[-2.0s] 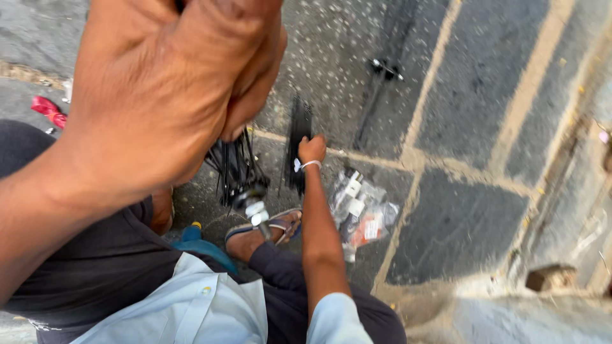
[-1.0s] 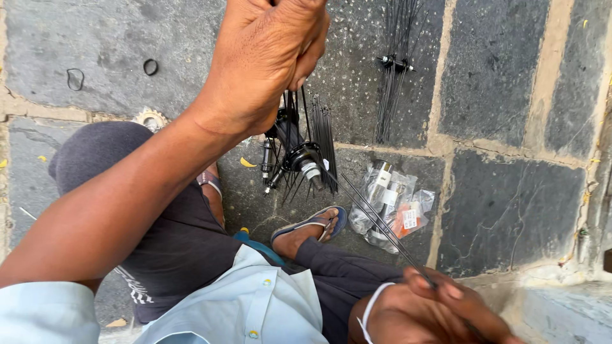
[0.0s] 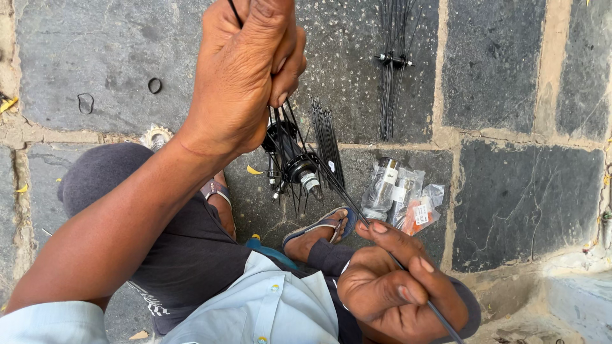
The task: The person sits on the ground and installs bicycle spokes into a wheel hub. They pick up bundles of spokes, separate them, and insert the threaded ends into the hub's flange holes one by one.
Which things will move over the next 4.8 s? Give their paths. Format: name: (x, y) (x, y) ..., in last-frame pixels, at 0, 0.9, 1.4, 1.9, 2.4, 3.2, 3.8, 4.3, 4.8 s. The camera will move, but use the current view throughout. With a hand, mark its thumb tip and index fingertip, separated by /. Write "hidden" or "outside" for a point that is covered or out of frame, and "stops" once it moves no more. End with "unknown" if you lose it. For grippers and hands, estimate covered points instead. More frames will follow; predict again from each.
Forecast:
black wheel hub laced with spokes: (292, 157) (305, 160) (300, 164) (314, 159) (326, 128) (293, 88) (261, 59) (263, 89) (294, 90)
single black spoke: (394, 258) (388, 253) (344, 191) hidden hidden hidden hidden hidden hidden
left hand: outside/(270, 69) outside/(268, 75) outside/(266, 65) (387, 43)/(316, 92) (382, 90)/(361, 78) (344, 17)/(335, 26) outside outside/(350, 4) outside
right hand: (421, 283)/(426, 260) (355, 222)/(371, 199) (367, 183)/(383, 151) (356, 71)/(355, 63) (442, 98)/(466, 54) (451, 50)/(476, 22) (291, 123)/(297, 130) (362, 144)/(339, 111) (266, 117)/(278, 102)

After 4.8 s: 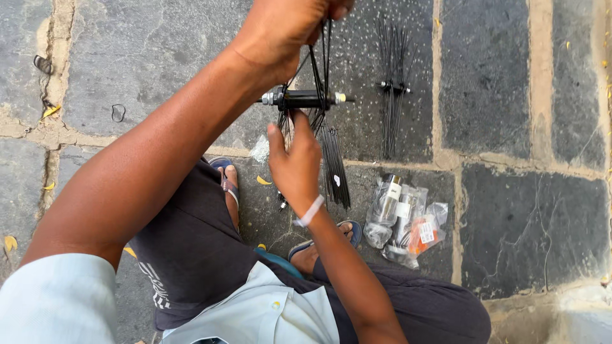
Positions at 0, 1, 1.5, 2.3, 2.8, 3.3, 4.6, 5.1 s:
black wheel hub laced with spokes: (304, 98) (298, 102) (295, 106) (301, 107) (310, 118) (296, 111) (289, 120) (317, 159)
left hand: outside/(337, 11) (353, 37)/(342, 36) (321, 21)/(311, 37) (371, 60)/(372, 53) outside/(285, 45) (343, 28)/(312, 56) (381, 91)/(354, 68) (391, 45)/(372, 62)
right hand: (280, 125)/(290, 114) (336, 101)/(321, 146) (306, 137)/(316, 132) (434, 126)/(450, 108) (322, 146)/(330, 143) (292, 157)/(294, 149) (406, 151)/(410, 140) (361, 159)/(326, 107)

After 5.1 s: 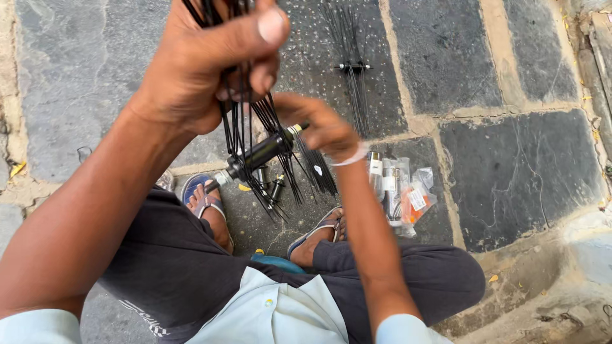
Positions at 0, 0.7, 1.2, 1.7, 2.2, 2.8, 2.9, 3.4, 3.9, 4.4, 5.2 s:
black wheel hub laced with spokes: (262, 153) (344, 58) (463, 91) outside (345, 44) (345, 51) (344, 54) (340, 59) (351, 57) stops
black wheel hub with yellow label: (262, 177) (262, 177) (262, 177) (262, 177) (262, 177) (262, 177) (262, 177) (262, 177) (256, 186) (246, 176) (232, 65)
handful of black spokes: hidden hidden hidden hidden hidden hidden hidden hidden hidden (308, 157) (315, 125)
left hand: (280, 23)/(269, 45) (221, 26)/(230, 39) (297, 83)/(288, 76) (219, 171)/(221, 148) (231, 175)/(232, 152) (239, 168)/(240, 145) (241, 164)/(241, 141) (250, 152)/(249, 131) (265, 163)/(247, 162) (241, 147)/(241, 154) (244, 43)/(242, 37)
right hand: (311, 144)/(269, 98) (412, 133)/(435, 126) (532, 117)/(560, 106) (415, 31)/(429, 28) (356, 105)/(365, 106) (355, 110)/(365, 111) (354, 112)/(364, 113) (347, 112)/(364, 113) (310, 151)/(320, 151) (308, 151)/(315, 148) (315, 111)/(315, 115)

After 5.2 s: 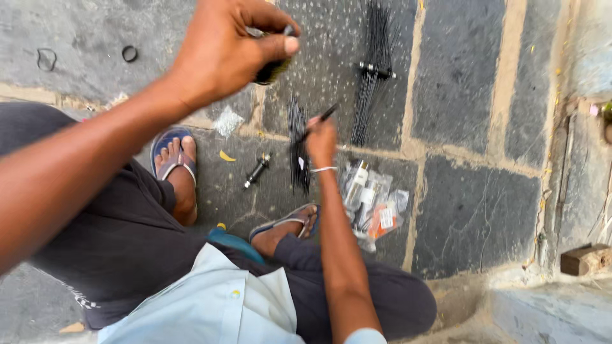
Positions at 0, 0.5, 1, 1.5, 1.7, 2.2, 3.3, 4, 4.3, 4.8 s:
black wheel hub with yellow label: (273, 62) (297, 57) (307, 64) (311, 70) (312, 70) (310, 72) (318, 70) (318, 72) (322, 76) (318, 61)
handful of black spokes: (315, 127) (487, 83) (475, 64) (471, 50) (467, 51) (393, 68) (465, 42) (452, 41) (439, 37) (506, 45)
left hand: (296, 43)/(295, 32) (322, 48)/(320, 35) (333, 68)/(332, 50) (340, 73)/(339, 55) (341, 73)/(340, 56) (342, 77)/(343, 57) (347, 71)/(348, 50) (348, 79)/(349, 61) (350, 86)/(353, 65) (347, 58)/(349, 48)
right hand: (320, 113)/(318, 117) (540, 58)/(579, 51) (491, 39)/(508, 36) (499, 17)/outside (497, 7)/outside (405, 50)/(404, 54) outside (509, 3)/outside outside (609, 37)/(554, 8)

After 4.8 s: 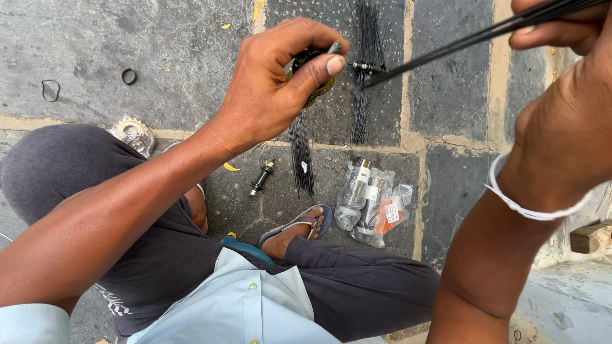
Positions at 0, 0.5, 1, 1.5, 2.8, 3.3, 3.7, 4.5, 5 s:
handful of black spokes: (488, 34) (464, 30) (482, 25) (407, 129) (448, 25) (452, 24) (449, 26) (435, 20) (435, 21)
left hand: (340, 62)/(341, 53) (349, 78)/(344, 62) (346, 77)/(342, 62) (342, 64)/(339, 52) (341, 64)/(344, 52) (351, 81)/(347, 65) (344, 70)/(346, 55) (340, 66)/(349, 54) (345, 69)/(352, 57)
right hand: (582, 17)/outside outside outside (389, 19)/(387, 20) outside outside outside outside outside

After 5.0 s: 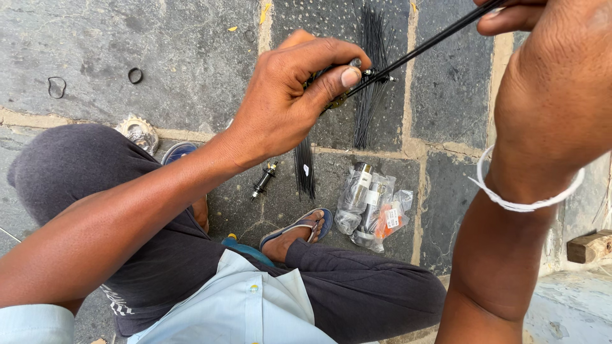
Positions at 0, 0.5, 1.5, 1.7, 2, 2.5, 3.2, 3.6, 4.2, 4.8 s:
black wheel hub with yellow label: (335, 80) (336, 80) (335, 78) (334, 79) (336, 77) (337, 85) (345, 87) (346, 91) (345, 86) (311, 42)
handful of black spokes: (447, 33) (443, 36) (429, 44) (403, 43) (467, 58) (433, 50) (462, 130) (469, 132) (462, 119) hidden
left hand: (356, 77)/(363, 64) (359, 77)/(365, 64) (355, 76)/(362, 64) (354, 74)/(362, 63) (352, 71)/(361, 59) (355, 79)/(361, 70) (361, 78)/(363, 77) (362, 84)/(360, 85) (359, 79)/(360, 79) (318, 35)/(321, 41)
right hand: outside outside outside (485, 0)/(443, 13) (512, 8)/(483, 14) (514, 10)/outside (496, 124)/(511, 114) (504, 130)/(513, 118) (468, 92)/(479, 81) (307, 145)/(317, 149)

